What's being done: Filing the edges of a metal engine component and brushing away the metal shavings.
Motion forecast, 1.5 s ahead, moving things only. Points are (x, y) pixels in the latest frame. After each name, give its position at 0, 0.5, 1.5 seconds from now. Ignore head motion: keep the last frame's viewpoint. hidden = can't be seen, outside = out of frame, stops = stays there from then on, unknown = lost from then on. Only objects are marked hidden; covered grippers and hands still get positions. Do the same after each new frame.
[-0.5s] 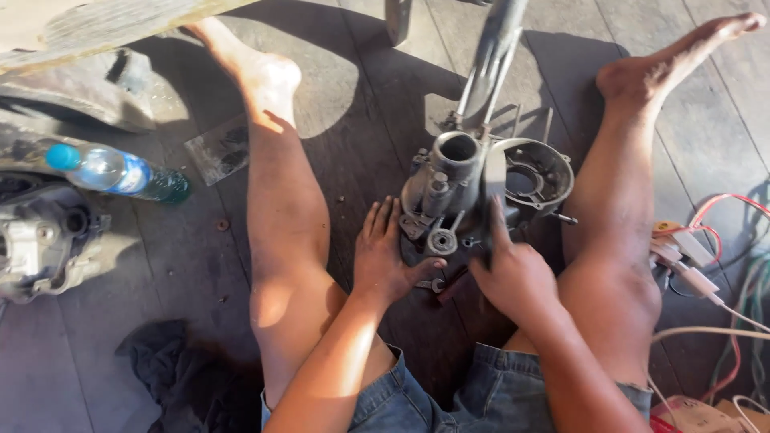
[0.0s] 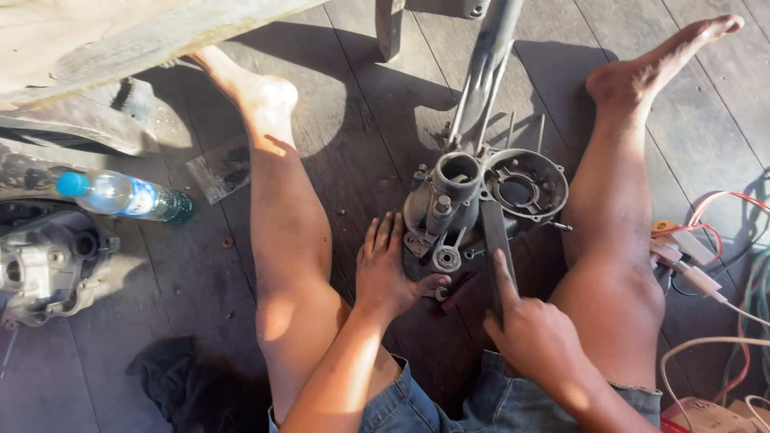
flat metal file: (497, 247) (497, 230) (499, 230)

